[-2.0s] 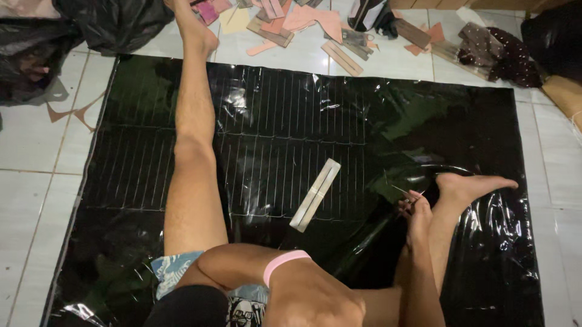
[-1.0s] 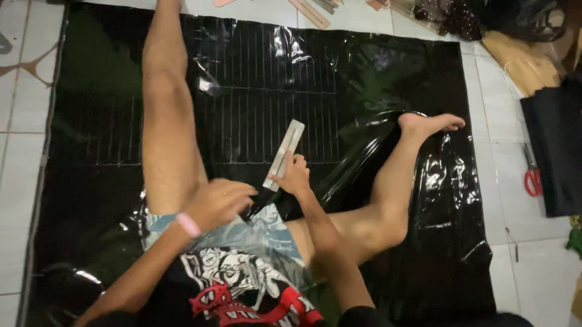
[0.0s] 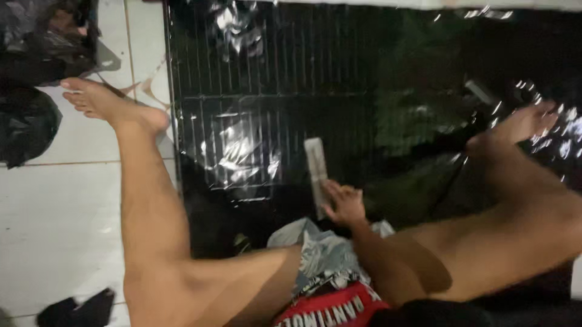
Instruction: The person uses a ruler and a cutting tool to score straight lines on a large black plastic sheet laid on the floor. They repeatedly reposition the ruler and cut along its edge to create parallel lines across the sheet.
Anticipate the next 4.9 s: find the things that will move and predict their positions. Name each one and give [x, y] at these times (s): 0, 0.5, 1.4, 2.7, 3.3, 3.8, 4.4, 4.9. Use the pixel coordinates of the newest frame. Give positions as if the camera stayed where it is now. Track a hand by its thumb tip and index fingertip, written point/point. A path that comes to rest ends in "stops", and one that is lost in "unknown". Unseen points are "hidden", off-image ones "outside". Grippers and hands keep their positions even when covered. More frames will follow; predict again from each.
slotted silver ruler: [316, 177] [327, 149] [203, 192] [400, 298] [400, 298] [400, 298] [301, 287] [177, 322]
large glossy black plastic sheet with rolled end: [373, 145] [373, 145] [373, 145] [360, 218] [344, 211] [365, 235] [337, 146] [337, 146]
left hand: [54, 81]/[63, 100] [86, 76]/[77, 77] [203, 284]/[198, 274] [255, 180]/[245, 171] [284, 238]/[277, 221] [286, 219]/[286, 200] [260, 210]/[247, 191] [233, 198]/[223, 183]
right hand: [323, 203]/[325, 181] [339, 175]/[344, 155] [225, 213]/[229, 187] [401, 317]/outside outside outside [451, 300]/[464, 307] [260, 230]/[263, 212]

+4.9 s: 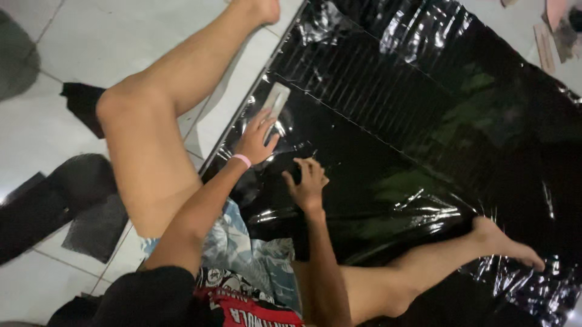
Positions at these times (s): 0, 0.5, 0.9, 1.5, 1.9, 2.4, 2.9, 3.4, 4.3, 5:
slotted silver ruler: [270, 112] [255, 66] [239, 33] [235, 39] [238, 45] [244, 44] [247, 47] [240, 63] [247, 55] [247, 56]
left hand: [276, 135]/[274, 118] [245, 139]/[250, 101] [237, 134]/[257, 94] [235, 133]/[256, 93] [234, 136]/[255, 93] [233, 137]/[256, 94] [241, 140]/[256, 99] [248, 136]/[273, 114] [260, 129]/[277, 114] [255, 107]/[270, 95]
right hand: [285, 174]/[296, 158] [257, 159]/[276, 131] [248, 145]/[269, 119] [249, 141]/[268, 116] [250, 142]/[269, 116] [249, 143]/[269, 117] [249, 141]/[268, 116] [256, 104]/[249, 98] [284, 65]/[280, 66] [263, 151]/[255, 142]

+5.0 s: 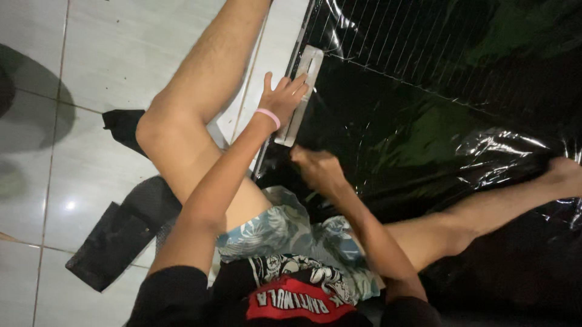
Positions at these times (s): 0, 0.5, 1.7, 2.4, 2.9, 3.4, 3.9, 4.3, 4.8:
slotted silver ruler: [299, 95] [301, 97] [319, 103] stops
thin scoring tool: hidden hidden [346, 132] [348, 133] [347, 133] [347, 131] [347, 131] [351, 92] [313, 137]
left hand: [287, 101]/[303, 86] [278, 134]/[303, 88] [295, 145]/[323, 98] [296, 143]/[323, 98] [296, 143]/[324, 98] [298, 142]/[324, 97] [298, 141]/[326, 96] [292, 139]/[321, 89] [296, 132]/[324, 84]
right hand: [305, 157]/[295, 149] [313, 148]/[308, 143] [368, 141]/[358, 135] [369, 141]/[359, 134] [369, 141]/[359, 135] [369, 140]/[359, 134] [369, 140]/[358, 134] [365, 100]/[359, 93] [314, 155]/[312, 144]

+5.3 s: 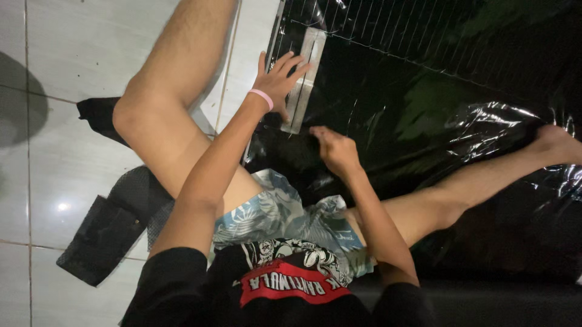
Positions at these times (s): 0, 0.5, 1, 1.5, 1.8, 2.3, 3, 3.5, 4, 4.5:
slotted silver ruler: [304, 81] [310, 80] [323, 86] [323, 86] [323, 85] [319, 87] [322, 89] [322, 90] [288, 63] [335, 103]
thin scoring tool: [312, 131] [326, 128] [340, 125] [339, 121] [342, 119] [356, 55] [310, 140] [336, 75] [369, 130] [371, 134]
left hand: [286, 123]/[309, 63] [290, 121]/[307, 59] [303, 128]/[328, 80] [303, 131]/[328, 80] [303, 130]/[327, 80] [301, 130]/[323, 80] [303, 131]/[325, 80] [302, 130]/[320, 70] [296, 84]/[294, 56] [339, 107]/[326, 73]
right hand: [321, 133]/[312, 130] [312, 124]/[307, 120] [359, 129]/[348, 124] [360, 128]/[351, 122] [363, 127]/[354, 121] [363, 62]/[358, 56] [324, 149]/[315, 143] [336, 84]/[332, 80] [382, 138]/[375, 132] [372, 138]/[374, 133]

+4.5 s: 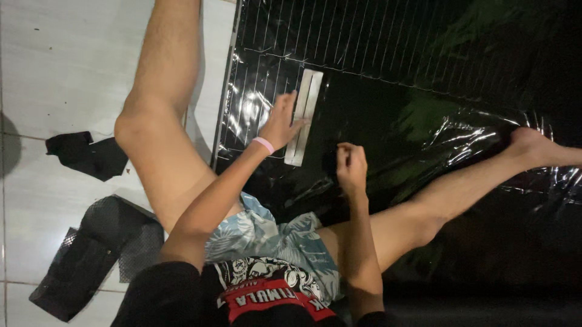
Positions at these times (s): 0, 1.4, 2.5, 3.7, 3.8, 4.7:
slotted silver ruler: [304, 117] [311, 109] [310, 109] [314, 109] [315, 109] [325, 111]
thin scoring tool: [340, 145] hidden [343, 69] [329, 78] [323, 96] [341, 144]
left hand: [308, 121]/[294, 90] [295, 143]/[305, 95] [293, 144]/[318, 88] [298, 144]/[310, 88] [300, 145]/[311, 87] [307, 152]/[329, 101]
right hand: [341, 148]/[343, 144] [300, 162]/[316, 131] [351, 75]/[346, 68] [336, 94]/[331, 84] [328, 107]/[322, 96] [361, 155]/[353, 148]

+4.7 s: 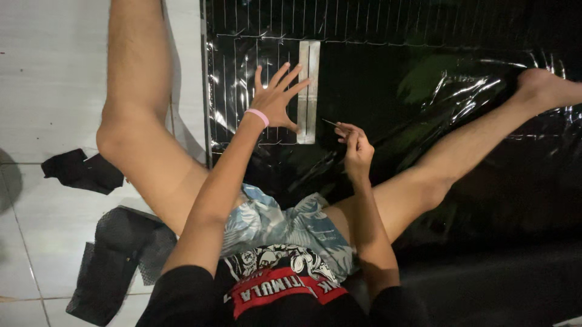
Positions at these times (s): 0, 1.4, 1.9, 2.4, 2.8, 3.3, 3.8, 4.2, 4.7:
thin scoring tool: [332, 123] [329, 120] [338, 80] [320, 109] [312, 146] [306, 73] [327, 117] [340, 114] [341, 115]
left hand: [298, 138]/[310, 80] [297, 139]/[310, 80] [297, 137]/[309, 80] [297, 135]/[310, 67] [299, 136]/[311, 68] [290, 135]/[291, 68] [300, 137]/[315, 84] stops
right hand: [354, 130]/[344, 125] [351, 126]/[342, 121] [352, 89]/[348, 81] [329, 123]/[319, 113] [324, 152]/[315, 146] [305, 82]/[302, 77] [341, 123]/[334, 115] [361, 120]/[352, 115] [363, 120]/[353, 116]

